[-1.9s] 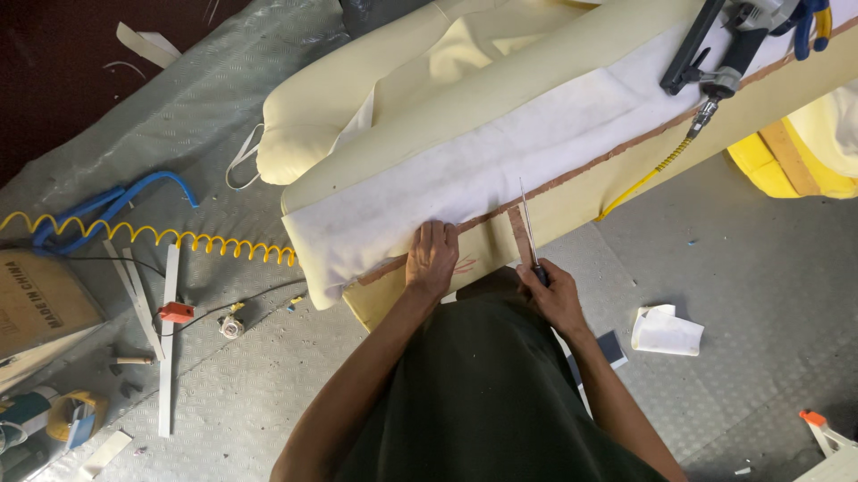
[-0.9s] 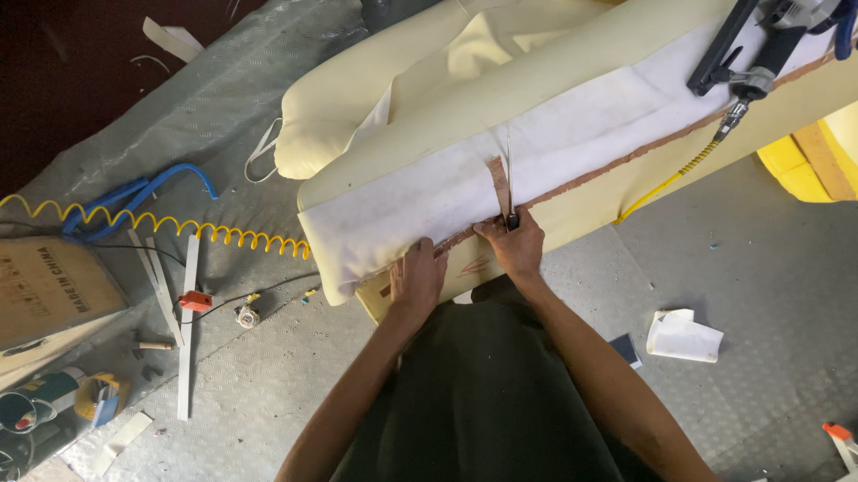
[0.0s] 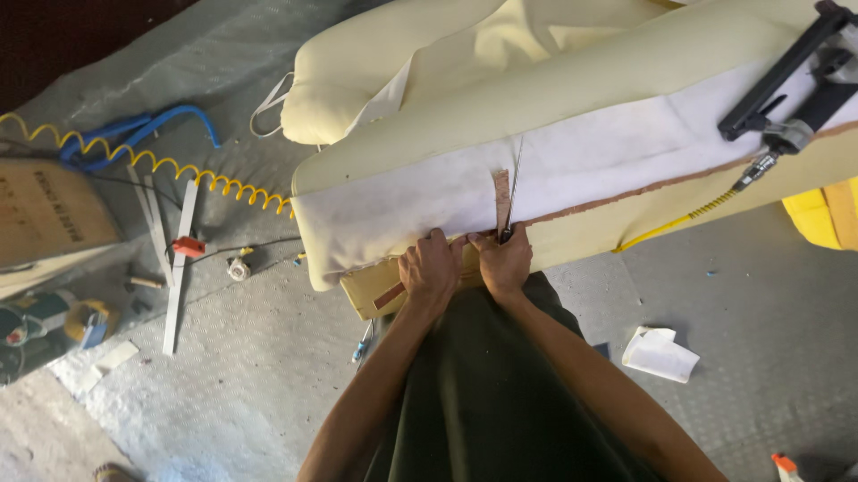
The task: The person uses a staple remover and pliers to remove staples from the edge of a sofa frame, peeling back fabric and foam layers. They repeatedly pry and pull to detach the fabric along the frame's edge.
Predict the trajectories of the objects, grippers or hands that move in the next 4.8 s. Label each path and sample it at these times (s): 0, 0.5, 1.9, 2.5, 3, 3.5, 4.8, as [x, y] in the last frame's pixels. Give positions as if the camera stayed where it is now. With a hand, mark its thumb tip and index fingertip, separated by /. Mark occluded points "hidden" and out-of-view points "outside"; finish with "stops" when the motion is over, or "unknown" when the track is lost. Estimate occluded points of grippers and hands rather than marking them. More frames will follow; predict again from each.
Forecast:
long screwdriver with black handle: [512, 198] [502, 201] [500, 201] [501, 200] [503, 197] [499, 204] [576, 227]
short brown cardboard strip: [503, 201] [495, 205] [491, 204] [495, 200] [497, 203] [494, 205] [557, 211]
long brown tack strip: [418, 272] [425, 277] [467, 240] [424, 277] [426, 274] [464, 285] [474, 291]
left hand: [464, 240]/[442, 249] [459, 236]/[441, 251] [460, 253]/[451, 254] [457, 240]/[450, 246] [457, 246]/[451, 250] [467, 247]/[470, 250] [420, 274]/[417, 268]
right hand: [470, 234]/[494, 229] [464, 236]/[491, 233] [464, 234]/[486, 233] [466, 231]/[492, 229] [467, 233]/[491, 229] [465, 236]/[490, 232] [562, 249]/[550, 240]

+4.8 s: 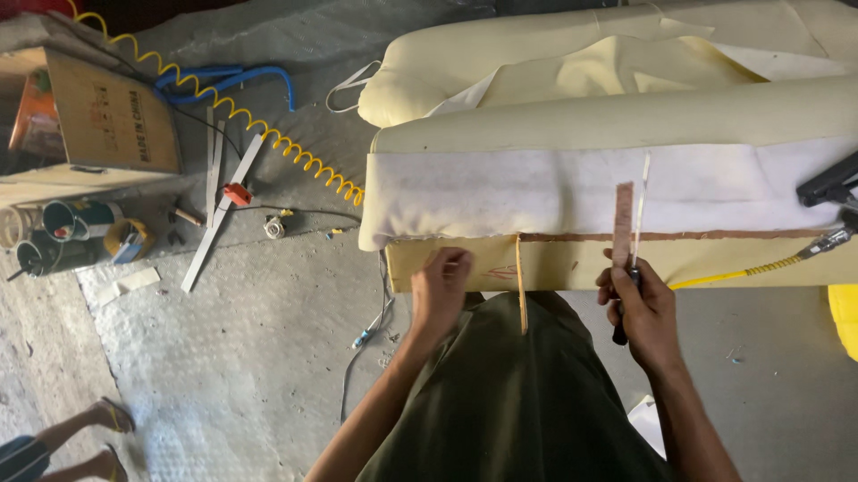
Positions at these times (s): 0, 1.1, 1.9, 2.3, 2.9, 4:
long screwdriver with black handle: [635, 252] [622, 310] [505, 310] [487, 292] [479, 295] [490, 288]
short brown cardboard strip: [622, 230] [556, 164] [631, 203] stops
left hand: [469, 259]/[466, 255] [532, 181]/[529, 165] [481, 240]/[495, 170] [464, 230]/[490, 166] [461, 232]/[484, 174] [461, 232]/[483, 175]
right hand: [616, 269]/[604, 260] [598, 350]/[617, 322] [509, 353]/[515, 321] [497, 328]/[495, 299] [482, 328]/[483, 294] [490, 304]/[490, 274]

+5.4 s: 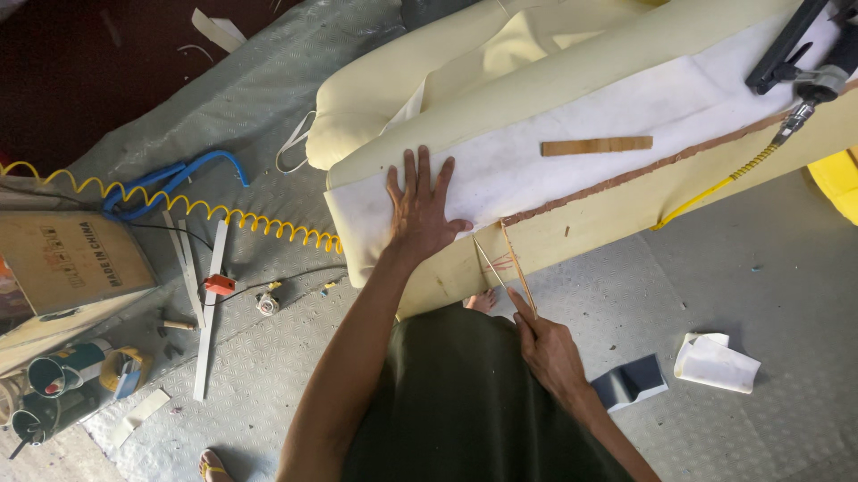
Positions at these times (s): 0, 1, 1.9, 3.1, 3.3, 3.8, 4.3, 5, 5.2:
long screwdriver with black handle: [507, 289] [502, 289] [498, 286] [513, 280] [513, 280] [509, 274] [511, 270] [508, 264] [510, 272]
right hand: [517, 320]/[512, 287] [510, 322]/[507, 288] [512, 323]/[510, 282] [523, 314]/[521, 285] [520, 309]/[519, 279] [514, 302]/[514, 283] [516, 282]/[511, 252] [508, 285]/[508, 249] [520, 294]/[519, 266]

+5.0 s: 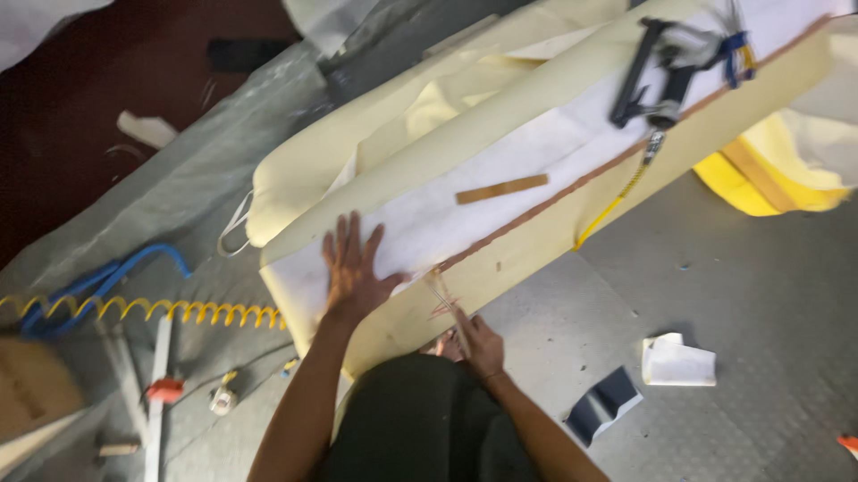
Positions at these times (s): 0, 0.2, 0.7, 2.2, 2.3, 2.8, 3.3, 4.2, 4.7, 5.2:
long screwdriver with black handle: [453, 308] [457, 316] [501, 288] [382, 244] [390, 242] [398, 232] stops
blue and yellow needle-nose pliers: [736, 47] [736, 47] [736, 47] [716, 278] [669, 307] [453, 338] [436, 321] [435, 320] [434, 320] [428, 308]
left hand: [405, 281]/[381, 226] [406, 281]/[380, 226] [447, 301]/[450, 289] [415, 281]/[378, 253] [418, 279]/[384, 248] [421, 276]/[392, 240] stops
right hand: [457, 328]/[450, 294] [471, 335]/[464, 308] [517, 339]/[535, 283] [703, 287]/[696, 286] [670, 316]/[662, 313] [462, 337]/[450, 340] [445, 324]/[432, 327] [448, 325]/[433, 328] [445, 328]/[431, 329] [441, 308]/[425, 310]

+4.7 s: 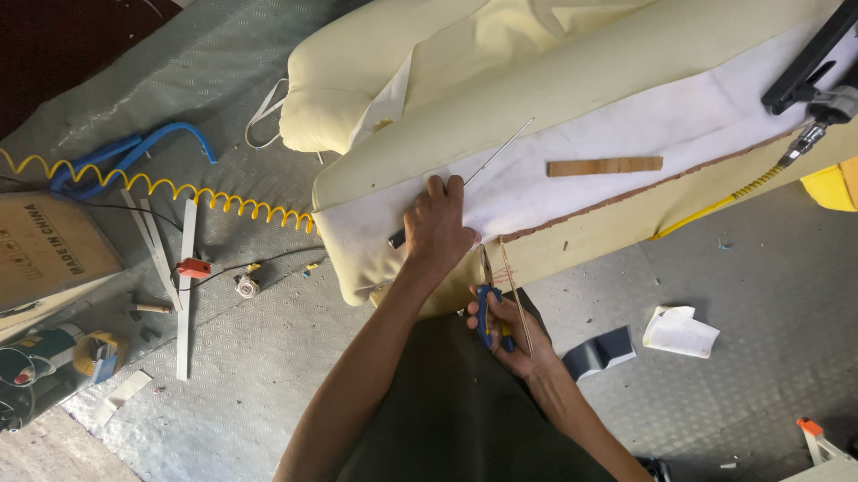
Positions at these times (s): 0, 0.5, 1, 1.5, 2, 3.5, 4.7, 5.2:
blue and yellow needle-nose pliers: [489, 295] [492, 288] [598, 380] [478, 319] [481, 305] [468, 333] [537, 377] [488, 348]
left hand: [478, 237]/[454, 196] [477, 237]/[453, 193] [467, 245]/[453, 194] [452, 237]/[452, 196] [452, 241]/[451, 198] [429, 239]/[454, 201] [435, 233]/[459, 199] [417, 248]/[447, 187]
right hand: [492, 296]/[475, 291] [495, 278]/[478, 277] [591, 354]/[573, 346] [478, 312]/[457, 311] [477, 297]/[456, 296] [470, 327]/[452, 327] [547, 367]/[529, 361] [490, 343]/[489, 348]

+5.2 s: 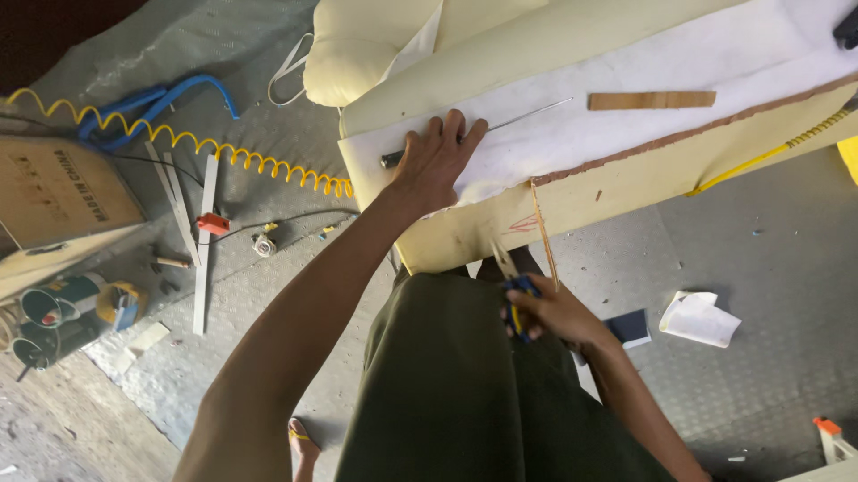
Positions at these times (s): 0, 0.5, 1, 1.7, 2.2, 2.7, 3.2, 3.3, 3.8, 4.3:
long screwdriver with black handle: [480, 133] [440, 119] [383, 167] [381, 174] [340, 192] [335, 195] [509, 164] [526, 186] [536, 275] [531, 266]
blue and yellow needle-nose pliers: [515, 288] [598, 278] [606, 281] [691, 212] [749, 50] [751, 57] stops
left hand: [443, 191]/[479, 125] [450, 180]/[439, 120] [404, 204]/[386, 191] [405, 207]/[393, 206] [371, 224]/[361, 224] [360, 222]/[372, 224] [471, 165]/[470, 139] [456, 178]/[427, 122] [441, 217]/[429, 119] [444, 219]/[428, 118]
right hand: [513, 292]/[511, 298] [594, 292]/[597, 283] [606, 295]/[605, 282] [669, 221]/[682, 198] [718, 75]/[775, 23] [743, 66]/[791, 15] [513, 246]/[515, 198] [535, 257]/[537, 213] [551, 318]/[556, 274] [550, 318]/[555, 269]

